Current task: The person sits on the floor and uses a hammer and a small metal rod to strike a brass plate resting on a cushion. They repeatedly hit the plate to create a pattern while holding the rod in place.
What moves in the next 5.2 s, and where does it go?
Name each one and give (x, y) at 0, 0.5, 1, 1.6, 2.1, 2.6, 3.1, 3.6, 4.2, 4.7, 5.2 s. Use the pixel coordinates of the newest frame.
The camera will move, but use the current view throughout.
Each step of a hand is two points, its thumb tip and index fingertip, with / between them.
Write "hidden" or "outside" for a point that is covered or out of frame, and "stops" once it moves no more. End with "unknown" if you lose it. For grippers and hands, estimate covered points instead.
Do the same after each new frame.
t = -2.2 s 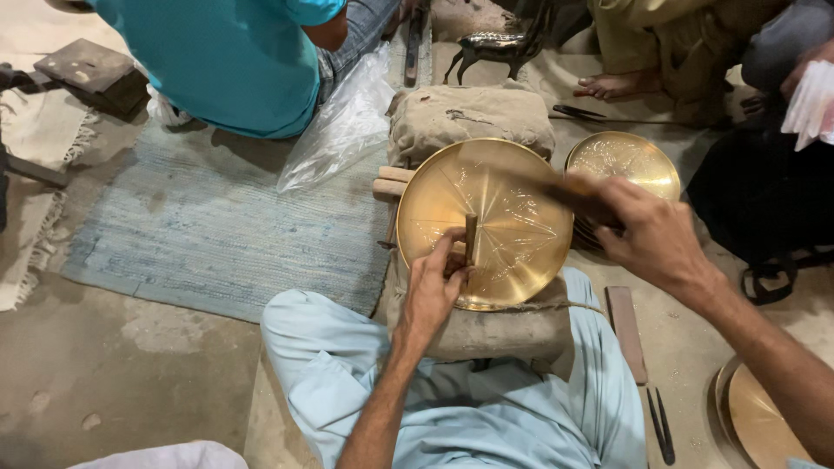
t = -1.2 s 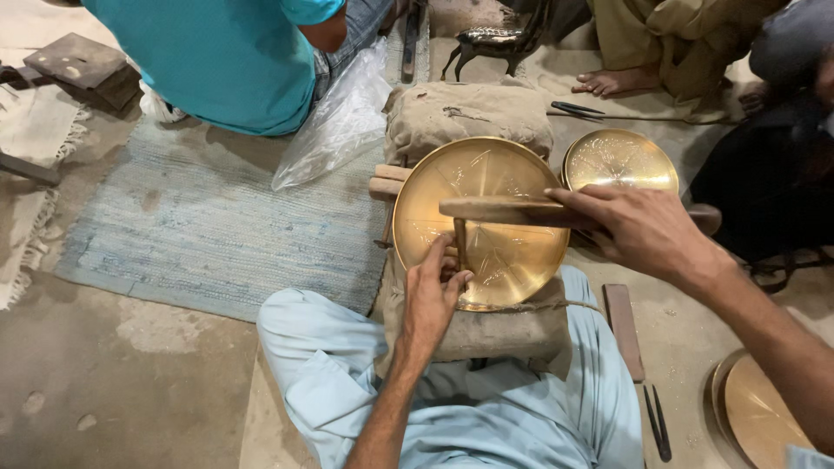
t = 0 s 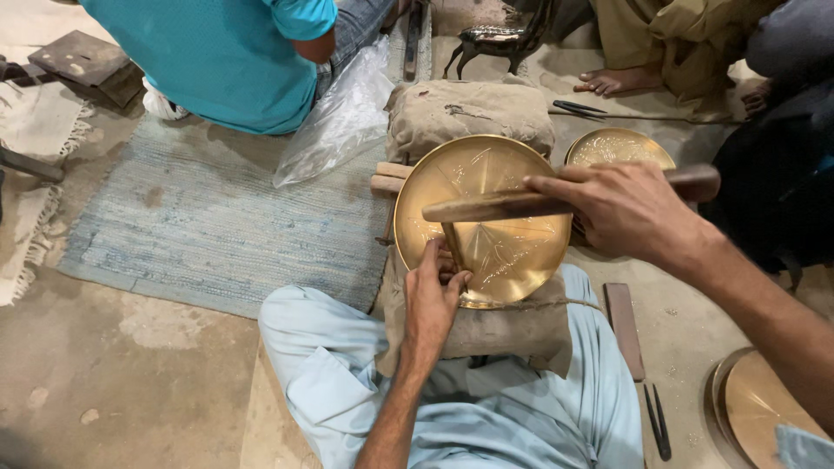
long wooden mallet stick: (568, 197) (571, 182) (657, 247) (630, 275) (646, 241) (597, 220) (565, 190) (570, 156) (584, 195) (595, 176) (609, 221)
small metal chisel rod: (453, 248) (451, 247) (423, 211) (443, 193) (458, 202) (459, 203) (461, 204) (461, 203) (466, 203) (472, 208) (480, 212)
left hand: (466, 273)/(448, 239) (469, 275)/(447, 243) (440, 225)/(410, 184) (455, 218)/(433, 171) (463, 225)/(454, 184) (464, 226)/(457, 188) (464, 225)/(460, 189) (464, 227)/(459, 189) (464, 227)/(465, 192) (462, 228)/(473, 194) (467, 236)/(478, 198)
right hand: (582, 215)/(533, 181) (578, 202)/(529, 171) (598, 292)/(615, 269) (611, 322)/(624, 297) (596, 298)/(618, 275) (582, 268)/(601, 219) (589, 234)/(584, 173) (594, 215)/(577, 150) (592, 220)/(582, 155) (598, 232)/(594, 170) (601, 251)/(608, 187)

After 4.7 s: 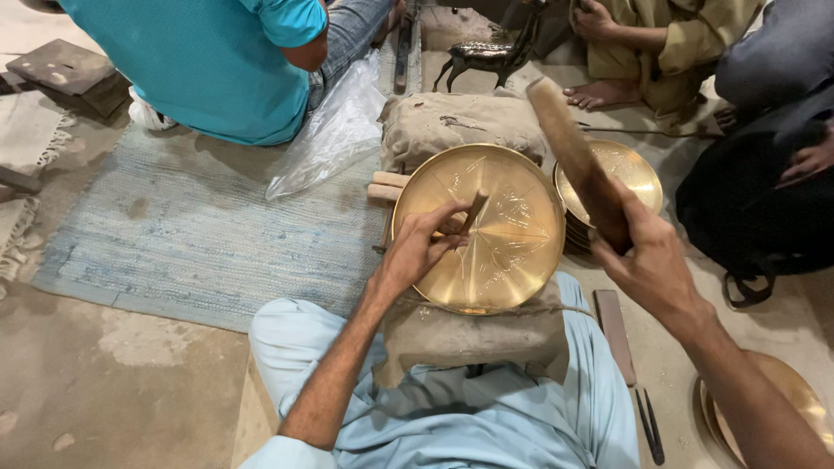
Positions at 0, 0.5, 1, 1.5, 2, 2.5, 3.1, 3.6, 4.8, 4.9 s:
long wooden mallet stick: (590, 186) (605, 230) (585, 245) (602, 238) (600, 279) (577, 286) (594, 314) (600, 302) (581, 322) (591, 328)
small metal chisel rod: (470, 218) (478, 222) (481, 226) (482, 226) (485, 231) (487, 232) (487, 242) (487, 242) (490, 252) (488, 254)
left hand: (461, 238)/(471, 204) (466, 245)/(476, 208) (466, 251)/(481, 213) (464, 250)/(480, 212) (466, 254)/(484, 219) (465, 255)/(487, 222) (463, 261)/(489, 229) (465, 261)/(490, 228) (461, 265)/(491, 236) (463, 266)/(492, 241)
right hand: (594, 241)/(590, 181) (597, 259)/(604, 198) (598, 281)/(603, 225) (583, 294)/(604, 242) (581, 306)/(604, 263) (567, 327)/(587, 286) (558, 338)/(590, 309) (560, 339)/(586, 309) (549, 358)/(579, 325) (546, 357)/(575, 325)

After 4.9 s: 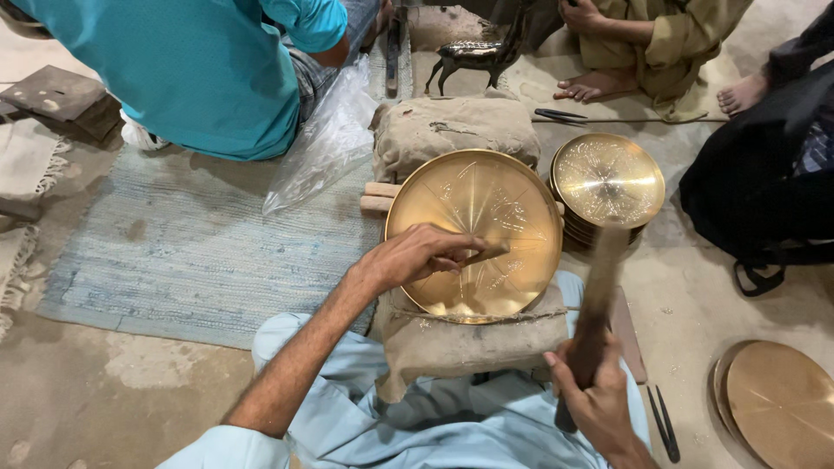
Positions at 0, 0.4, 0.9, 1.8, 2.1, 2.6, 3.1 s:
long wooden mallet stick: (593, 326) (557, 332) (552, 337) (569, 348) (585, 315) (578, 237) (546, 192)
small metal chisel rod: (483, 255) (486, 256) (485, 259) (484, 261) (435, 227) stops
left hand: (458, 268)/(487, 241) (457, 269)/(486, 246) (453, 273)/(488, 248) (450, 268)/(480, 248) (439, 253)/(436, 211) (434, 254)/(429, 217) (433, 254)/(428, 219)
right hand: (548, 357)/(576, 323) (537, 364)/(560, 333) (539, 375)/(560, 341) (536, 375)/(560, 347) (563, 353)/(588, 317) (573, 282)/(592, 230) (565, 237)/(544, 168)

